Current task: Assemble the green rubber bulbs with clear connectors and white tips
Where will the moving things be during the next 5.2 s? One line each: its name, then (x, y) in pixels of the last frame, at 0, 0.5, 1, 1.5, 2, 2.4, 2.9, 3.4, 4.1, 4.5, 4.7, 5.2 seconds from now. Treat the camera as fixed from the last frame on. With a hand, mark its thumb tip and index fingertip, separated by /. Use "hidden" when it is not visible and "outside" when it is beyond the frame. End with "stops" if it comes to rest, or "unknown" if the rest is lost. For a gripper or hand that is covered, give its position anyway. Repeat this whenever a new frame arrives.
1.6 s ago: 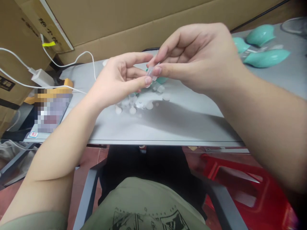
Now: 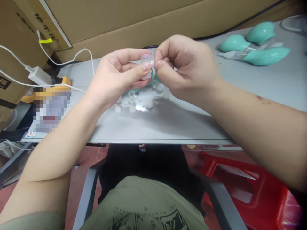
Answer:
clear plastic connector: (147, 66) (148, 67) (146, 73) (149, 79) (146, 75) (149, 83) (150, 90) stops
white cone tip: (166, 95) (166, 95) (166, 95) (166, 95) (166, 95) (166, 95) (166, 95) (164, 95) (155, 64) (156, 66) (159, 66) (154, 54)
left hand: (153, 63)/(152, 55) (156, 66)/(154, 60) (163, 67)/(148, 68) (159, 84)/(150, 77) (153, 71)/(142, 69) (157, 83)/(147, 84) (148, 90)/(144, 94) (151, 90)/(144, 95) (155, 60)/(156, 45) (151, 57)/(154, 55) (155, 56)/(158, 53) (141, 53)/(148, 49)
right hand: (150, 67)/(154, 68) (145, 69)/(158, 70) (145, 79)/(153, 76) (150, 84)/(156, 85) (147, 78)/(159, 74) (157, 86)/(157, 88) (158, 88)/(156, 92) (164, 95)/(162, 91) (145, 70)/(153, 51) (146, 69)/(149, 68) (153, 68)/(153, 71) (156, 54)/(147, 53)

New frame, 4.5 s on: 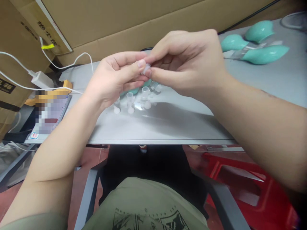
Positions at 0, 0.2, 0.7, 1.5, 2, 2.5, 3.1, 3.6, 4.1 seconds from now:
white cone tip: (147, 70) (148, 70) (144, 58) (140, 56) (142, 59) (141, 61) (142, 59) (146, 59) (146, 55)
left hand: (146, 59)/(149, 58) (150, 59)/(153, 56) (137, 56)/(143, 52) (134, 52)/(136, 50) (134, 54)/(136, 54) (138, 57)/(141, 56) (135, 53)/(139, 55) (143, 48)/(143, 55) (146, 42)/(140, 55)
right hand: (141, 71)/(145, 70) (148, 71)/(148, 73) (150, 57)/(142, 56) (140, 55)/(141, 62) (135, 59)/(147, 65) (135, 57)/(145, 65) (135, 60)/(144, 64) (140, 54)/(144, 58) (138, 61)/(149, 62)

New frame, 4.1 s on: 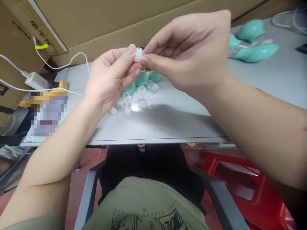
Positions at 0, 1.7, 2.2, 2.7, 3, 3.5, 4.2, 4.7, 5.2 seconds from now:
white cone tip: (138, 55) (159, 100) stops
clear plastic connector: (153, 86) hidden (152, 88) (156, 77) (148, 73) (141, 70) (142, 73) (142, 78) (143, 79)
left hand: (140, 42)/(135, 54) (156, 89)/(161, 89) (146, 65)/(138, 67) (139, 74)/(140, 70) (151, 81)/(148, 65) (146, 74)/(144, 69) (145, 76)/(141, 75) (150, 78)/(141, 81) (164, 73)/(149, 79)
right hand: (132, 60)/(143, 62) (171, 94)/(166, 95) (154, 86)/(151, 83) (160, 81)/(156, 77) (147, 82)/(152, 68) (141, 76)/(148, 71) (138, 76)/(143, 75) (140, 73)/(144, 76) (133, 78)/(144, 81)

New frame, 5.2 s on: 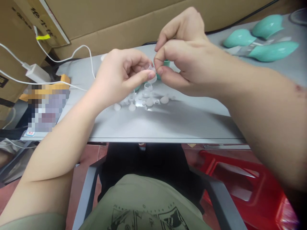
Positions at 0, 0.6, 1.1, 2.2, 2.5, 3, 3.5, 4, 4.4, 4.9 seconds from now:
clear plastic connector: (151, 74) (153, 76) (151, 75) (151, 74) (151, 72) (161, 78) (165, 84) stops
left hand: (177, 67)/(158, 74) (160, 78)/(151, 80) (155, 77)/(149, 80) (158, 77)/(152, 76) (158, 77)/(153, 72) (156, 80)/(161, 81) (178, 68)/(176, 63) (105, 39)/(108, 42) (102, 50)/(104, 49) (106, 57)/(108, 57)
right hand: (142, 72)/(152, 77) (150, 70)/(152, 75) (151, 71)/(152, 73) (163, 57)/(164, 61) (178, 79)/(178, 79) (182, 68)/(180, 72) (176, 69)/(176, 71) (179, 51)/(192, 56) (161, 60)/(174, 68) (158, 66)/(171, 71)

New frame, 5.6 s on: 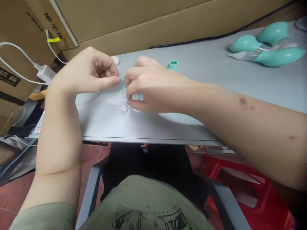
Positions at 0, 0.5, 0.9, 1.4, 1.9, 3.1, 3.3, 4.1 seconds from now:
white cone tip: (124, 108) (124, 108) (124, 108) (126, 107) (128, 91) (137, 61) (137, 63) (137, 64)
left hand: (119, 82)/(115, 84) (126, 101)/(116, 97) (125, 106)/(116, 101) (122, 108)/(122, 108) (130, 91)/(125, 87) (143, 72)/(138, 61) (145, 71)/(138, 62) (146, 71)/(139, 63)
right hand: (131, 97)/(135, 103) (134, 104)/(140, 105) (135, 104)/(138, 107) (134, 101)/(133, 104) (137, 82)/(136, 86) (134, 65)/(143, 59) (133, 70)/(143, 60) (135, 67)/(145, 63)

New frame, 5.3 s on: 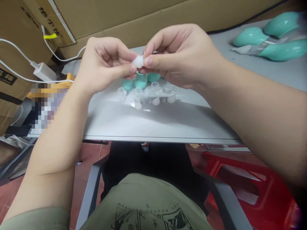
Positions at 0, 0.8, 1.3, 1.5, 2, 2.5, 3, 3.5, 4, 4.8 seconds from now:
white cone tip: (138, 62) (140, 65) (138, 66) (128, 64) (121, 103) (120, 106) stops
clear plastic connector: (122, 94) (122, 94) (122, 94) (122, 94) (122, 94) (124, 93) (122, 93) (127, 71) (131, 53) (133, 55)
left hand: (144, 72)/(136, 61) (145, 72)/(137, 66) (144, 70)/(135, 68) (133, 73)/(126, 64) (116, 103)/(117, 106) (120, 98)/(123, 93) (121, 98)/(121, 96) (135, 79)/(127, 72) (135, 57)/(138, 45) (134, 56)/(143, 41)
right hand: (138, 65)/(146, 57) (137, 66)/(143, 58) (134, 66)/(139, 61) (135, 60)/(137, 60) (132, 99)/(139, 101) (133, 101)/(138, 102) (132, 97)/(135, 104) (131, 67)/(136, 72) (135, 52)/(141, 53) (133, 49)/(141, 55)

